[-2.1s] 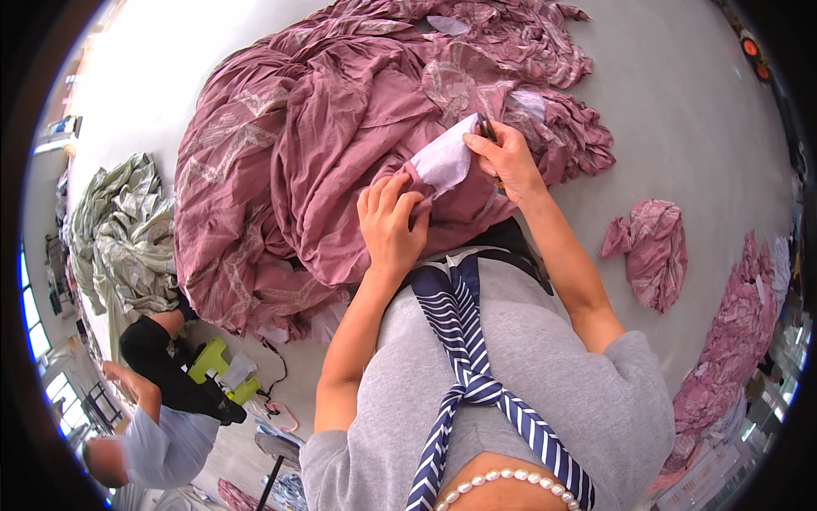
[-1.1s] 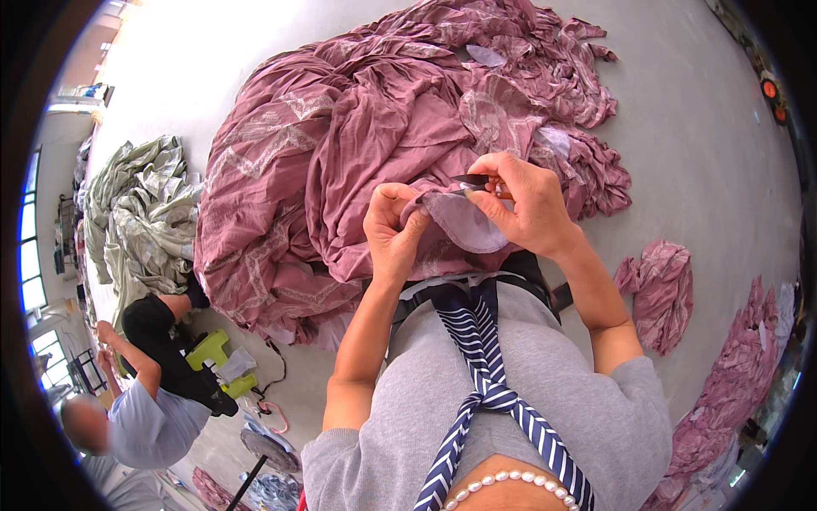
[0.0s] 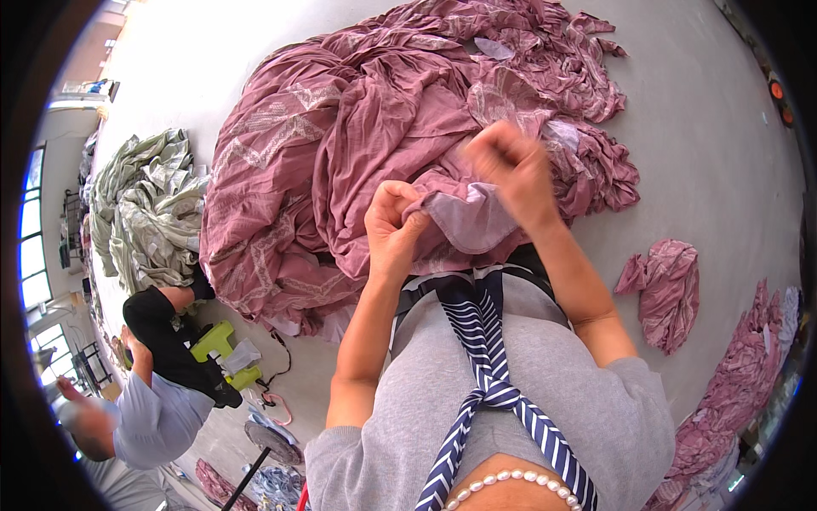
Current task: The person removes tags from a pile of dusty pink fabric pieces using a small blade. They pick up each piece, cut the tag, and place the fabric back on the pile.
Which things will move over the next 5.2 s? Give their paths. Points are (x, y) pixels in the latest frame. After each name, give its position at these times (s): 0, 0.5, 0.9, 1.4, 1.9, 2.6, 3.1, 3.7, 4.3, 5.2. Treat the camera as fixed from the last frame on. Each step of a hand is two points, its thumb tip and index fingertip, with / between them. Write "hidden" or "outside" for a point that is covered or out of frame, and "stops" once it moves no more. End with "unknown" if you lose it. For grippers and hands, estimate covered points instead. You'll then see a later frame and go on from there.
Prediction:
dusty pink patterned garment: (437, 189) (428, 193) (426, 191) (428, 191) (418, 204) (441, 231) (471, 220) (455, 207) (463, 214) (431, 193)
small black thread snips: (472, 186) (471, 189) (480, 158) (476, 197) (525, 183) (497, 180) (547, 158) (497, 177) (496, 185) (519, 130)
left hand: (424, 210)/(407, 195) (410, 218)/(405, 213) (418, 217)/(422, 217) (424, 223)/(429, 220) (337, 252)/(331, 250) (463, 206)/(464, 156) (463, 218)/(470, 204) (433, 201)/(427, 192) (441, 213)/(443, 206) (367, 124)/(376, 118)
right hand: (468, 155)/(473, 144) (439, 208)/(445, 203) (451, 167)/(452, 170) (461, 203)/(468, 194) (498, 171)/(505, 171) (470, 178)/(470, 173) (520, 155)/(516, 151) (481, 180)/(483, 171) (486, 191)/(500, 179) (493, 131)/(495, 138)

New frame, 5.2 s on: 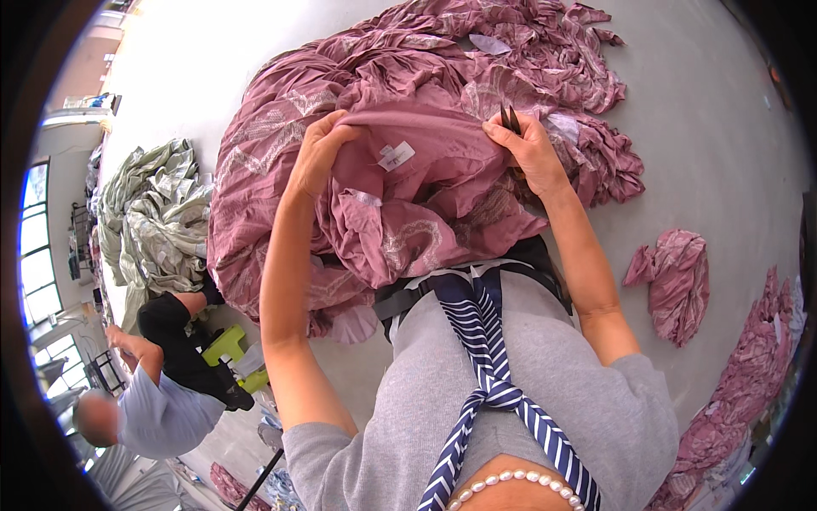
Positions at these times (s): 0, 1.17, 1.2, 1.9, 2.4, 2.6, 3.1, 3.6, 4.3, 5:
dusty pink patterned garment: (428, 192) (429, 202) (428, 202) (422, 207) (422, 207) (418, 208) (409, 222) (406, 223) (405, 224) (393, 227)
small black thread snips: (512, 124) (485, 111) (482, 114) (434, 173) (436, 172) (448, 157) (410, 193) (410, 190) (408, 193) (399, 209)
left hand: (361, 127)/(370, 121) (373, 158)/(384, 150) (372, 159)/(382, 151) (377, 167)/(387, 157) (378, 168)/(387, 157) (373, 169)/(381, 159) (373, 170)/(382, 161) (370, 167)/(378, 160) (374, 168)/(381, 160) (367, 165)/(376, 158)
right hand: (486, 127)/(489, 134) (467, 117)/(480, 112) (464, 121)/(479, 112) (427, 184)/(438, 166) (430, 177)/(441, 162) (439, 167)/(448, 149) (408, 207)/(412, 183) (409, 202)/(415, 183) (405, 202)/(413, 187) (403, 220)/(411, 204)

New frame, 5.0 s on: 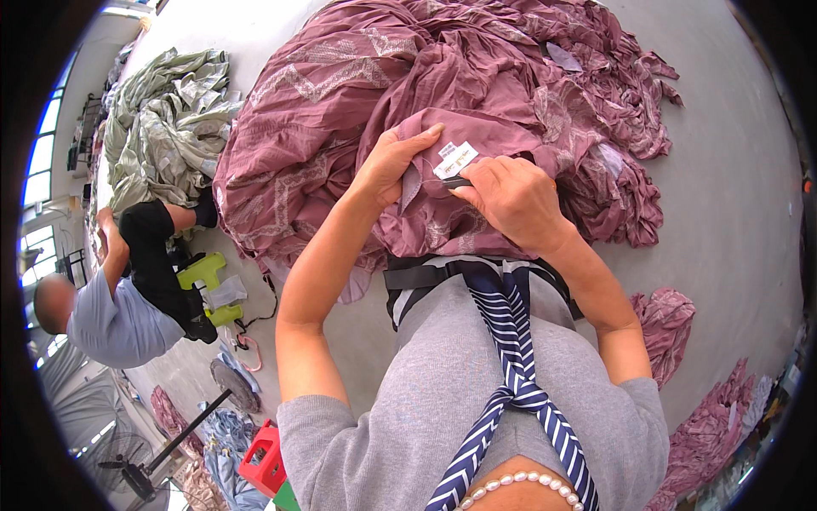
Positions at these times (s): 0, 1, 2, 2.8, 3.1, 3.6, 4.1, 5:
dusty pink patterned garment: (440, 198) (456, 182) (493, 187) (492, 177) (488, 179) (502, 188) stops
small black thread snips: (461, 181) (565, 150) (558, 172) (604, 204) (609, 219) (588, 190) (582, 160) (537, 162)
left hand: (436, 127)/(445, 123) (286, 193)/(287, 165) (512, 151)/(500, 138) (470, 115)/(469, 105) (464, 138)/(472, 134) (502, 163)/(485, 149) (507, 164)/(489, 154) (506, 164)/(486, 156)
right hand: (460, 194)/(476, 181) (555, 158)/(565, 138) (540, 165)/(543, 165) (590, 188)/(589, 193) (596, 204)/(601, 202) (544, 189)/(561, 151) (546, 149)/(547, 152) (525, 165)/(539, 156)

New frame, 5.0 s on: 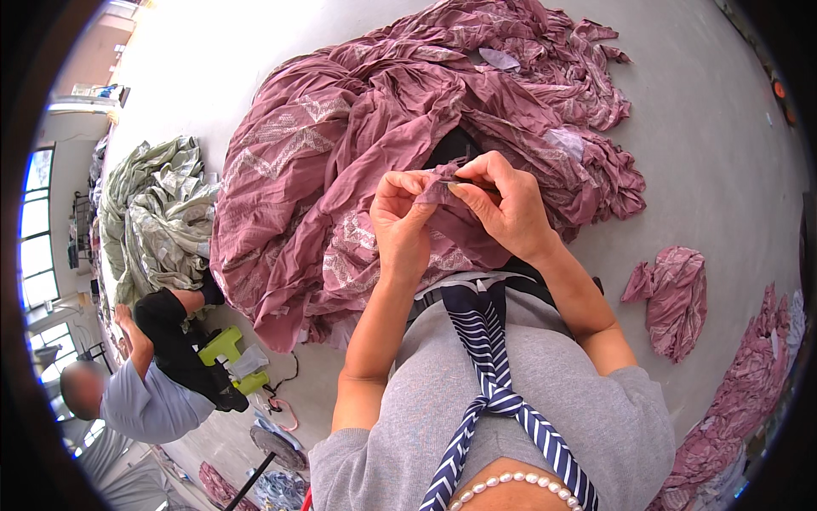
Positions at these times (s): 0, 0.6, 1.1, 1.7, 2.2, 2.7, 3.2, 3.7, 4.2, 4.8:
dusty pink patterned garment: (434, 217) (435, 215) (436, 215) (432, 214) (444, 219) (439, 219) (437, 218) (438, 218) (440, 221) (410, 241)
small black thread snips: (465, 181) (474, 181) (491, 175) (480, 200) (522, 153) (485, 173) (496, 172) (478, 175) (521, 185) (547, 191)
left hand: (435, 193)/(415, 192) (429, 194)/(411, 190) (424, 198)/(421, 197) (420, 187)/(412, 164) (412, 178)/(440, 190) (415, 170)/(445, 179) (407, 175)/(438, 180) (409, 177)/(440, 181) (409, 178)/(438, 186) (311, 191)/(296, 175)
right hand: (453, 189)/(466, 175) (460, 185)/(470, 173) (478, 184)/(482, 170) (460, 197)/(467, 164) (495, 159)/(506, 172) (476, 187)/(490, 165) (482, 179)/(498, 163) (464, 183)/(477, 167) (494, 154)/(504, 145) (538, 197)/(541, 184)

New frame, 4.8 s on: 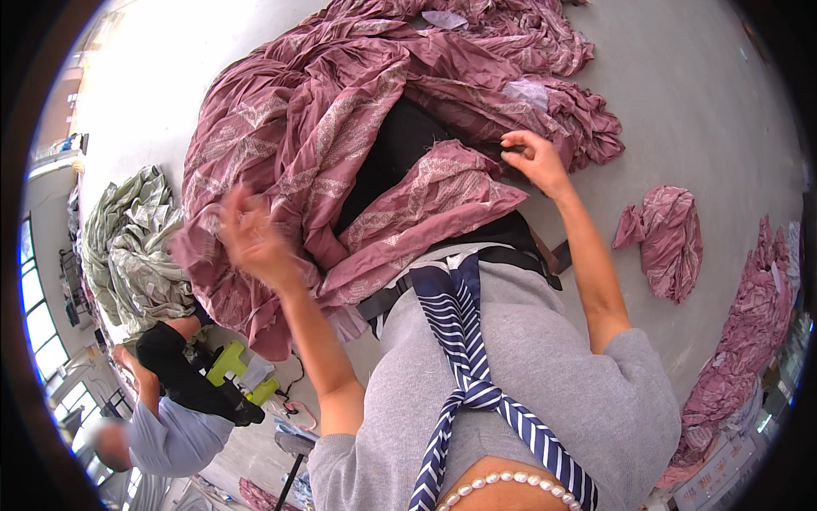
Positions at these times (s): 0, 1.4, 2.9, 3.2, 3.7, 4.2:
dusty pink patterned garment: (370, 230) (402, 222) (418, 224) (403, 216) (393, 204) (396, 198)
small black thread snips: (513, 148) (432, 149) (449, 157) (454, 161) (461, 168) (443, 212)
left hand: (258, 202)/(240, 189) (412, 192)/(404, 176) (440, 192)/(441, 186) (392, 192)/(394, 191) (365, 172)/(352, 162) (409, 138)/(407, 140)
right hand: (504, 156)/(505, 142) (418, 168)/(426, 156) (428, 178)/(430, 173) (493, 107)/(500, 103) (448, 180)/(449, 166) (440, 221)/(433, 205)

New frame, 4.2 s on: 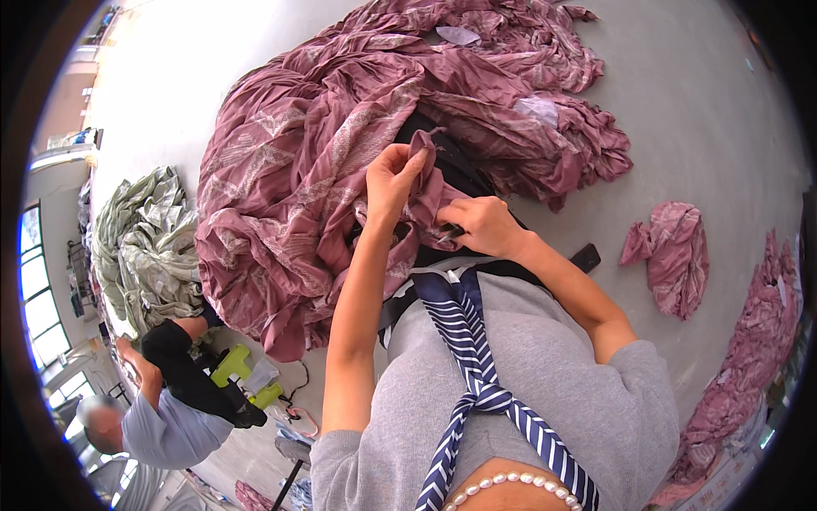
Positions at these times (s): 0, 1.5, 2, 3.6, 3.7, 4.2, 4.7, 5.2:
dusty pink patterned garment: (408, 211) (409, 214) (415, 216) (414, 227) stops
small black thread snips: (453, 226) hidden hidden (448, 182) (448, 182) (455, 175) (455, 174) (448, 179)
left hand: (423, 153)/(421, 155) (415, 181)/(414, 172) (377, 173)/(382, 176) (404, 188)/(422, 187) (403, 188)/(422, 186) (404, 186)/(421, 185) (405, 185)/(419, 181) (412, 195)/(425, 189)
right hand: (450, 235)/(444, 219) (446, 147)/(452, 141) (463, 150)/(465, 158) (443, 199)/(450, 170) (444, 198)/(451, 170) (450, 189)/(462, 167) (448, 188)/(458, 167) (446, 186)/(455, 170)

